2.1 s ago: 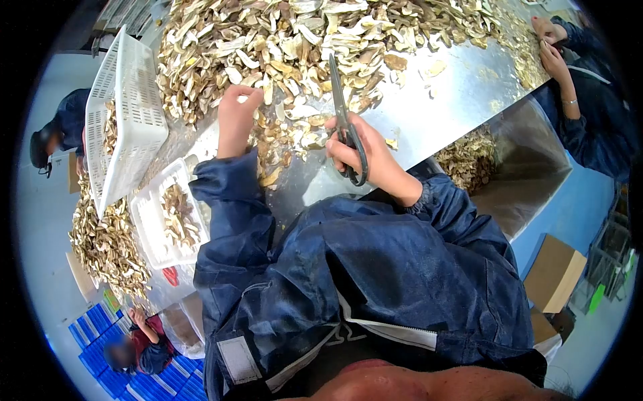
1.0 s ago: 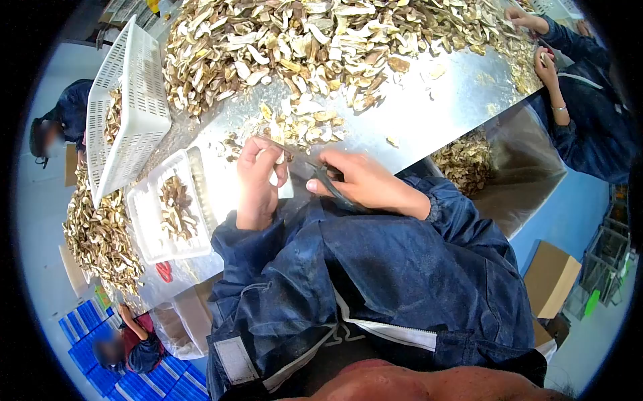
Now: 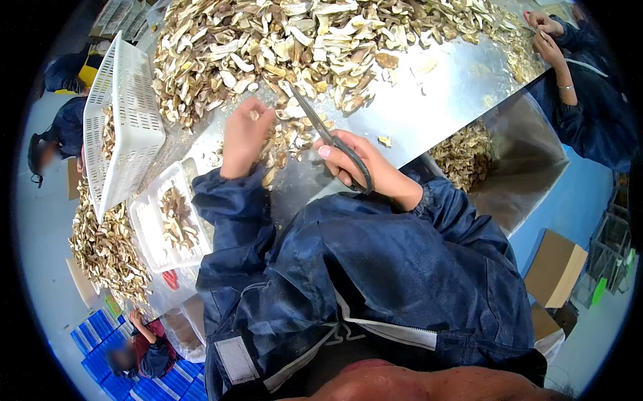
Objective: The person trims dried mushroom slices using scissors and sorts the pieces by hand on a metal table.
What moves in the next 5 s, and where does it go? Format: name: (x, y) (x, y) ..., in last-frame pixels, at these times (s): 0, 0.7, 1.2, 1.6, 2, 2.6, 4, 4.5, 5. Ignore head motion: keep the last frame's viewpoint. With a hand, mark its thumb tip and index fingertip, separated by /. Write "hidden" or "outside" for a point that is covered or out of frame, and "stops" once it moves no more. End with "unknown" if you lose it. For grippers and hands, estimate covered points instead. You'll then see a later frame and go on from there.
black-handled metal scissors: (330, 138) (334, 135) (324, 148) (316, 163) (312, 174) (338, 135) (332, 146) (321, 167) (322, 166)
small white mushroom slice: hidden (291, 113) (254, 142) (259, 132) (259, 142) hidden hidden hidden hidden
white dried mushroom slice: hidden hidden hidden hidden hidden hidden (250, 143) (269, 149) (275, 161)
left hand: (271, 112)/(265, 118) (291, 117)/(285, 108) (243, 126)/(252, 129) (263, 134)/(261, 140) (265, 146)/(264, 151) (166, 199)/(155, 194) (256, 148)/(261, 132) (272, 156)/(278, 161) (272, 153)/(281, 160)
right hand: (321, 149)/(320, 155) (328, 143)/(322, 150) (316, 162)/(316, 160) (309, 190)/(319, 163) (308, 188)/(318, 172) (328, 142)/(324, 145) (322, 158)/(323, 155) (317, 193)/(323, 161) (320, 191)/(325, 165)

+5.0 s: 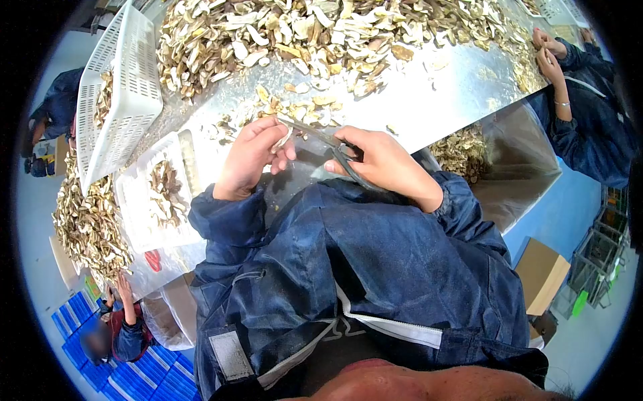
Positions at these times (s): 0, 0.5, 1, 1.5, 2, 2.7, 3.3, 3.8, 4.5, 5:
black-handled metal scissors: (333, 144) (336, 145) (340, 141) (337, 142) (344, 146) (367, 112) (367, 113) (364, 114) (330, 101) (326, 108)
white dried mushroom slice: (284, 134) (282, 126) (273, 123) (268, 117) (278, 132) hidden hidden hidden hidden hidden
yellowish dried mushroom slice: hidden hidden hidden hidden hidden hidden (279, 80) (288, 89) (296, 129) (303, 118)
left hand: (282, 126)/(290, 134) (286, 131)/(294, 137) (269, 118)/(274, 109) (258, 120)/(257, 115) (269, 122)/(273, 118) (295, 96)/(286, 95) (284, 85)/(273, 77) (292, 92)/(294, 94) (300, 136)/(289, 102) (301, 132)/(300, 131)
right hand: (329, 169)/(335, 145) (333, 169)/(340, 146) (332, 158)/(343, 144) (330, 167)/(339, 144) (331, 160)/(338, 148) (358, 124)/(352, 122) (357, 127)/(351, 122) (352, 130)/(350, 122) (310, 126)/(314, 101) (307, 131)/(311, 106)

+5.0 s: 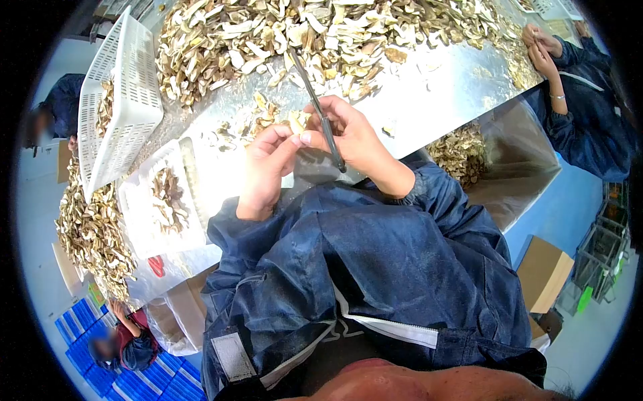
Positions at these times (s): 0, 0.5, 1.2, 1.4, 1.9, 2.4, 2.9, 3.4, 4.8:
black-handled metal scissors: (320, 113) (329, 102) (354, 103) (357, 102) (354, 102) (355, 103) (356, 103) (355, 103) (312, 144)
handful of dried mushroom slices: hidden hidden (246, 70) (267, 77) (268, 73) (271, 78) (275, 101) (229, 99) (253, 161)
left hand: (297, 137)/(296, 136) (293, 137)/(293, 136) (264, 69)/(263, 71) (281, 81)/(270, 78) (279, 53)/(282, 50) (289, 81)/(284, 86) (285, 104)/(291, 98) (226, 73)/(228, 75) (250, 135)/(246, 134)
right hand: (302, 136)/(306, 111) (310, 129)/(312, 107) (338, 118)/(336, 109) (343, 118)/(339, 110) (341, 117)/(336, 109) (341, 119)/(337, 109) (342, 116)/(336, 109) (342, 118)/(336, 110) (305, 172)/(316, 137)

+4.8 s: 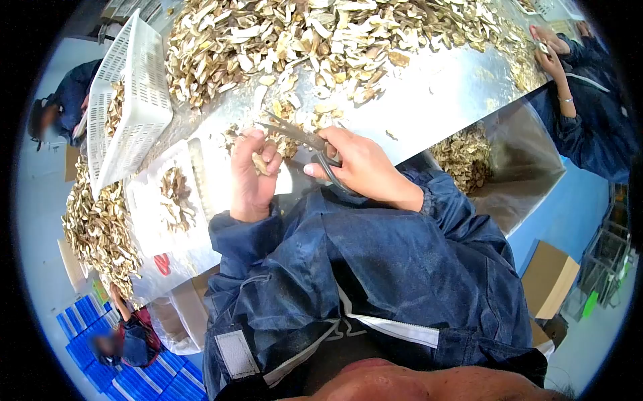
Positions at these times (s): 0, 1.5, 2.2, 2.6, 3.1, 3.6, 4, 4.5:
black-handled metal scissors: (316, 144) (315, 139) (322, 126) (326, 125) (315, 139) (308, 156) (308, 158) (330, 120)
handful of dried mushroom slices: (259, 160) (160, 223) hidden hidden hidden hidden hidden hidden
broad white mushroom slice: hidden hidden (258, 93) (254, 106) (252, 125) (251, 125) (267, 124) (249, 113)
left hand: (257, 135)/(253, 134) (138, 224)/(144, 208) (259, 94)/(249, 86) (250, 107)/(256, 103) (246, 131)/(250, 114) (250, 136)/(241, 123) (260, 137)/(250, 128) (237, 94)/(241, 92)
right hand: (309, 171)/(320, 138) (308, 148)/(309, 150) (319, 138)/(314, 143) (323, 138)/(317, 142) (307, 153)/(310, 155) (299, 179)/(314, 158) (299, 177)/(313, 160) (322, 127)/(327, 141)

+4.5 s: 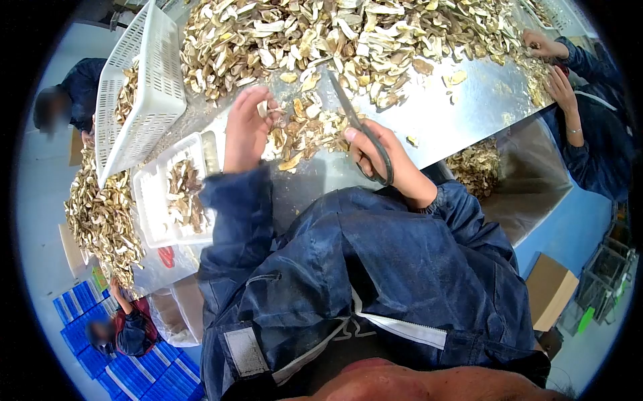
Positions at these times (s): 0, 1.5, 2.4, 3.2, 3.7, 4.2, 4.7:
black-handled metal scissors: (356, 124) (359, 124) (360, 124) (364, 121) stops
bunch of thin mushroom pieces: hidden hidden (293, 80) (278, 77) (311, 76) (317, 63) (274, 88)
left hand: (260, 90)/(264, 88) (278, 94)/(274, 93) (293, 64)/(297, 65) (277, 78)/(281, 64) (322, 79)/(317, 77) (317, 67)/(310, 66) (284, 88)/(283, 88)
right hand: (348, 131)/(351, 145) (353, 134)/(352, 141) (355, 132)/(349, 139) (361, 130)/(350, 136) stops

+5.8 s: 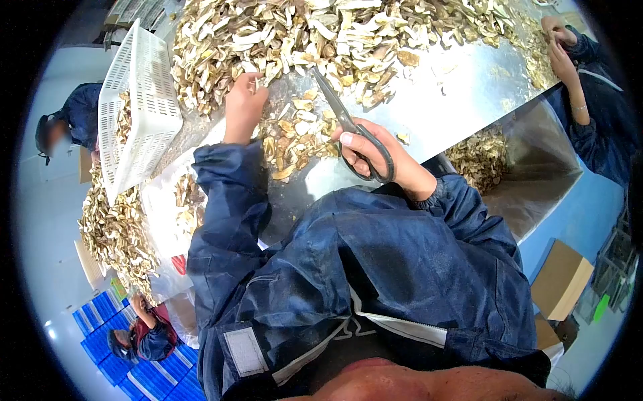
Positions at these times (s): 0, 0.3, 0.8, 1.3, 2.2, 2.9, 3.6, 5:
bunch of thin mushroom pieces: (255, 85) (264, 102) (279, 79) (267, 86) (284, 77) (274, 102) (276, 102) (273, 94)
left hand: (263, 86)/(258, 78) (271, 104)/(267, 98) (283, 84)/(277, 78) (272, 86)/(267, 84) (287, 84)/(278, 77) (278, 106)/(271, 101) (279, 109)/(272, 103) (276, 97)/(273, 93)

